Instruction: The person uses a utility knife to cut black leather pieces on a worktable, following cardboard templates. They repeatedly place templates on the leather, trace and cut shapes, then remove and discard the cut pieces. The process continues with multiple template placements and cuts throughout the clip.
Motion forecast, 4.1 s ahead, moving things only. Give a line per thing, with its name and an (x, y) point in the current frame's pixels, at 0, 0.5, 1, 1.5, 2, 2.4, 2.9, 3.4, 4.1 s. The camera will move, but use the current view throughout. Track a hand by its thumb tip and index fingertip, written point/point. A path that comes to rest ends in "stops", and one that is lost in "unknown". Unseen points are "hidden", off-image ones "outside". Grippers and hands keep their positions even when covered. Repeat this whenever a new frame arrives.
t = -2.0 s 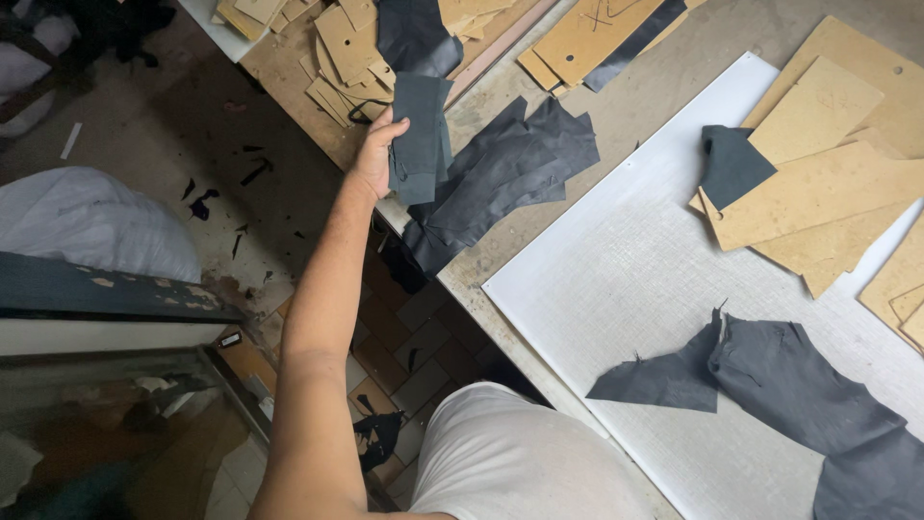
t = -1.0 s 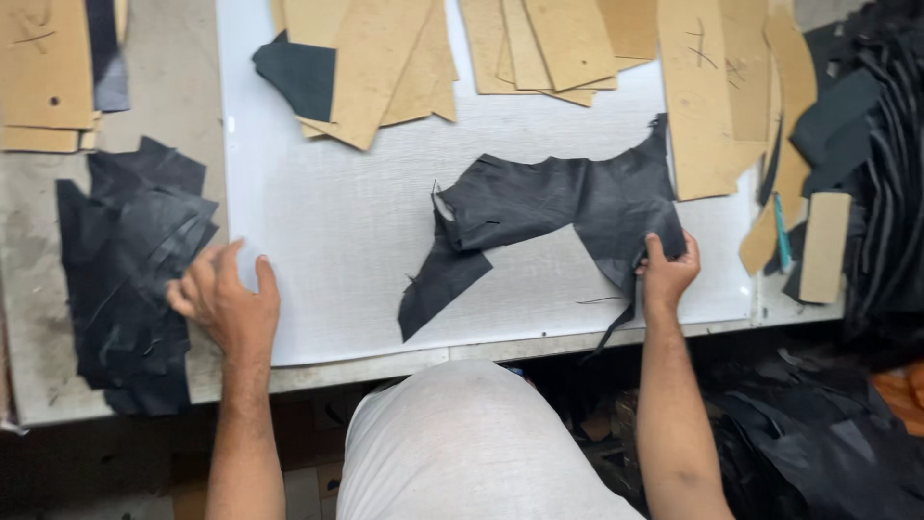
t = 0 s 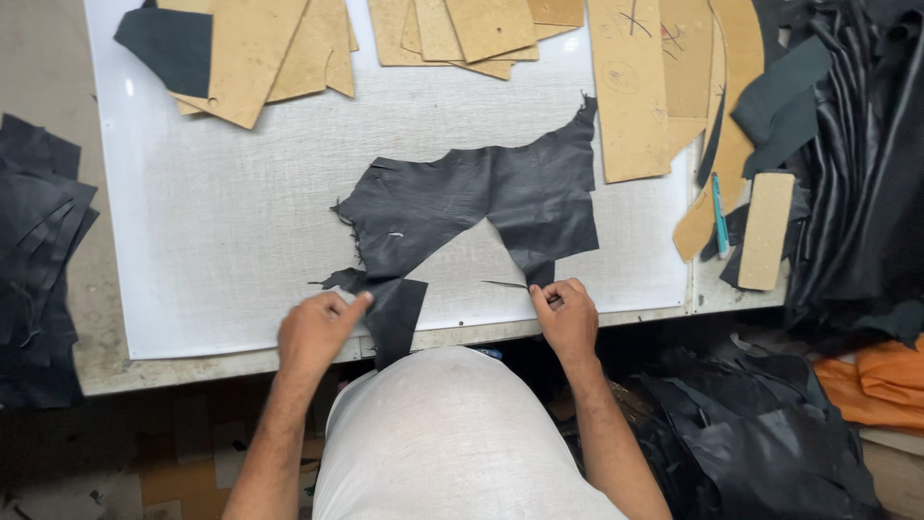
large irregular black leather piece: (476, 191) (436, 212) (414, 229) (420, 233) (443, 233) (441, 228) (445, 231) (452, 227) (459, 171)
left hand: (365, 301)/(347, 324) (338, 211)/(319, 219) (318, 255)/(287, 227) (319, 268)/(305, 241) (367, 265)/(320, 223) (410, 274)/(384, 226) (524, 305)/(520, 228) (411, 225)/(399, 202) (337, 259)/(320, 267)
right hand: (534, 289)/(545, 298) (525, 317)/(527, 305) (537, 253)/(556, 233) (520, 238)/(531, 230) (542, 204)/(557, 220) (549, 208)/(553, 207) (561, 224)/(571, 202) (550, 230)/(575, 193) (575, 247)/(579, 229)

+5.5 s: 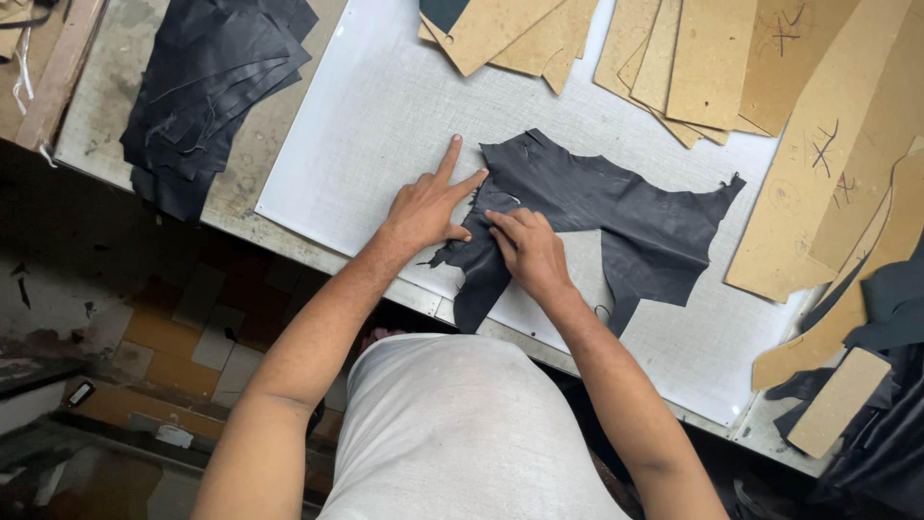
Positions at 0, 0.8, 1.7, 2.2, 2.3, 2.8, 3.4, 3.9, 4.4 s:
large irregular black leather piece: (599, 205) (602, 206) (538, 235) (540, 238) (544, 239) stops
teal utility knife: hidden (573, 310) (628, 356) (642, 278) (644, 278) (691, 317) (731, 305) (723, 306) (713, 313)
small pointed black leather offcut: (476, 270) (428, 189) hidden hidden hidden hidden hidden hidden hidden
left hand: (464, 245)/(486, 174) (390, 169)/(380, 151) (418, 209)/(410, 193) (510, 251)/(516, 202) (513, 261)/(520, 204) outside outside outside outside
right hand: (494, 233)/(487, 214) (554, 306)/(560, 291) (601, 344)/(602, 339) (629, 261)/(642, 277) (632, 262)/(648, 276) (709, 290)/(711, 278) (713, 266)/(706, 271) (712, 271)/(706, 274) (711, 278)/(709, 281)

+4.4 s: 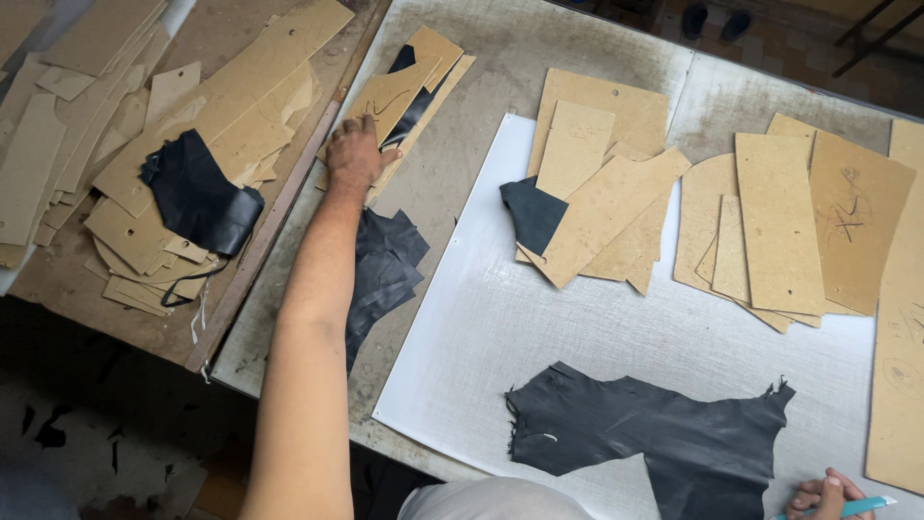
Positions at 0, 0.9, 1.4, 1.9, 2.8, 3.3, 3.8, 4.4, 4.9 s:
large irregular black leather piece: (650, 426) (650, 426) (650, 426) (650, 426) (650, 426) (637, 425) (659, 433) (663, 457) (652, 440)
teal utility knife: (855, 507) (839, 511) (854, 507) (836, 512) outside (783, 503) outside (855, 512) (798, 451)
long cardboard template with a hole: hidden (419, 128) hidden hidden (382, 175) (362, 220) (553, 315) (705, 441) (664, 414)
stack of XL cardboard templates with leather between them: (393, 110) (395, 66) (447, 126) (441, 141) (441, 141) (441, 141) (441, 141) hidden hidden
long dark green-black leather strip: hidden (399, 114) (399, 114) (403, 101) (402, 175) (421, 227) (422, 256) stops
left hand: (403, 149)/(367, 101) (371, 120)/(367, 68) (464, 152)/(443, 111) (385, 163)/(349, 133) (390, 152)/(411, 156) (330, 192)/(346, 174) (552, 390)/(548, 374) (553, 414)/(550, 405) (527, 387)/(511, 388)
right hand: (839, 464)/(836, 465) (831, 474)/(828, 475) (839, 462)/(833, 465) (828, 475)/(823, 476) (833, 486)/(832, 482) (758, 482)/(768, 473) (747, 511)/(760, 497) (813, 489)/(837, 457) (766, 441)/(786, 409)

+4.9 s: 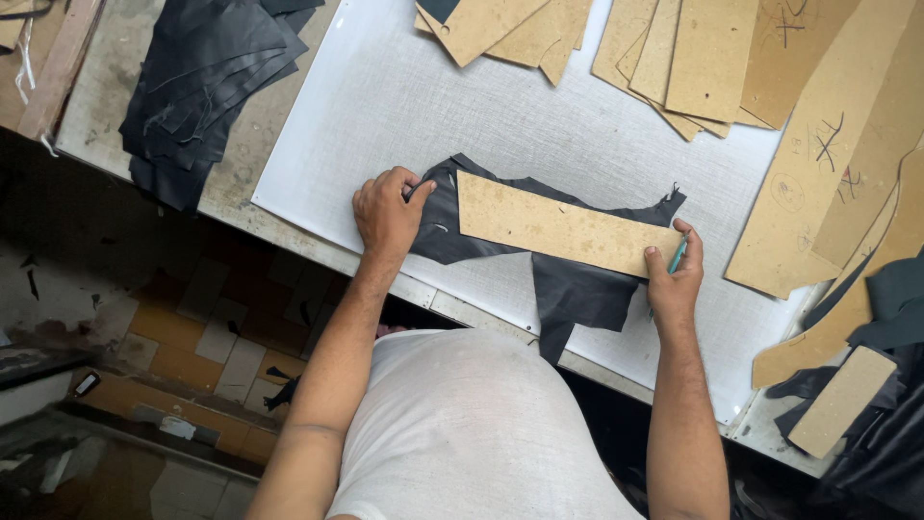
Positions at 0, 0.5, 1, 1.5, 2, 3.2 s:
teal utility knife: (677, 257) (672, 258) (694, 230) (696, 219) (682, 278) (673, 267)
long cardboard template with a hole: (567, 228) (554, 243) (540, 236) (542, 236) (528, 224) (553, 228)
left hand: (432, 191)/(416, 192) (469, 264)/(460, 211) (467, 255)/(459, 201) (473, 257)/(460, 204) (453, 246)/(444, 195) (468, 260)/(450, 205)
right hand: (652, 249)/(677, 221) (641, 250)/(668, 225) (655, 224)/(677, 211) (674, 208)/(690, 231) (649, 264)/(664, 259) (647, 258)/(662, 247)

